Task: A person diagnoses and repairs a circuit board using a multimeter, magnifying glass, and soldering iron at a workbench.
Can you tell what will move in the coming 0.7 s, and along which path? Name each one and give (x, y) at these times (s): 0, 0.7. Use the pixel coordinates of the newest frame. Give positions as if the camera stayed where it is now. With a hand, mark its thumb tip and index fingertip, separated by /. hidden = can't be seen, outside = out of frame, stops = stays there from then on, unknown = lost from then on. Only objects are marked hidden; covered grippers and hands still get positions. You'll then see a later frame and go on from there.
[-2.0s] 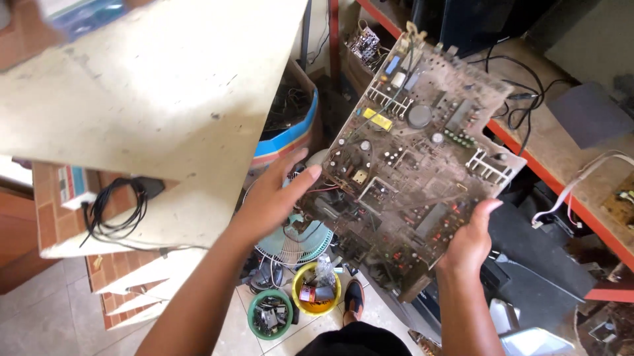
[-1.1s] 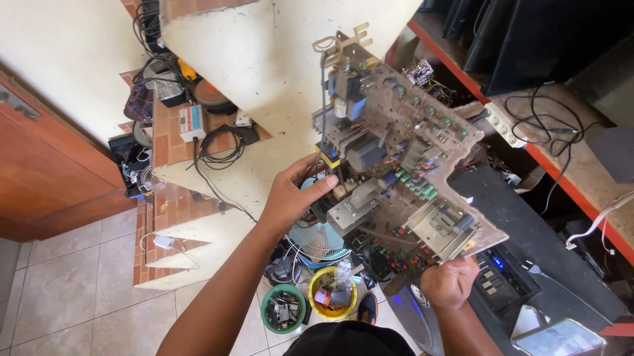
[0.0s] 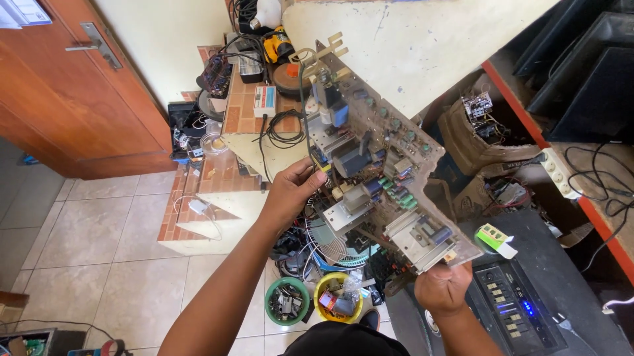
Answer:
dusty grey-brown circuit board with notched corner: (374, 176) (427, 209)
left hand: (326, 176)/(327, 158) (390, 184)/(377, 178)
right hand: (434, 258)/(420, 252) (481, 255)/(454, 269)

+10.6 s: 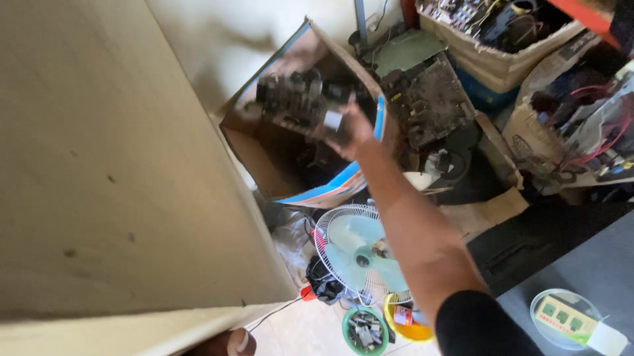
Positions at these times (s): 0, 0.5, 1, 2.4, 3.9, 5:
reddish-brown circuit board with heatsinks and loose wires: (302, 104) (288, 150) (324, 60) outside outside outside
right hand: (343, 105)/(336, 113) (318, 140)/(312, 145) (400, 77)/(370, 67) outside outside outside

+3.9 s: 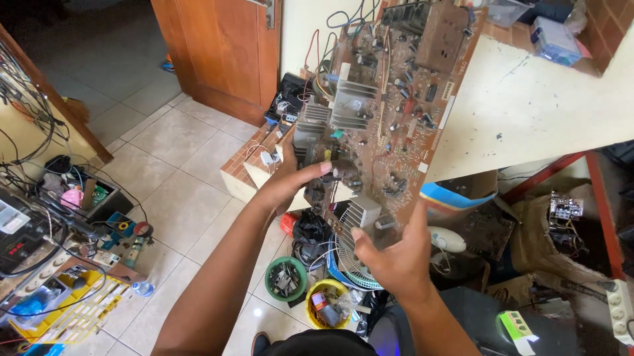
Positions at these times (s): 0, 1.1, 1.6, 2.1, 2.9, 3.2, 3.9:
reddish-brown circuit board with heatsinks and loose wires: (381, 121) (389, 111) (397, 111) (399, 107) (409, 100) (395, 120) (446, 276)
left hand: (329, 164)/(288, 135) (335, 152)/(298, 114) (333, 147)/(294, 109) (317, 128)/(296, 104) (311, 139)/(295, 104) (310, 150)/(296, 119) (384, 244)/(380, 236)
right hand: (355, 232)/(405, 191) (362, 220)/(413, 183) (367, 218)/(419, 172) (378, 214)/(421, 170) (395, 218)/(430, 166) (385, 231)/(427, 177) (428, 322)/(467, 324)

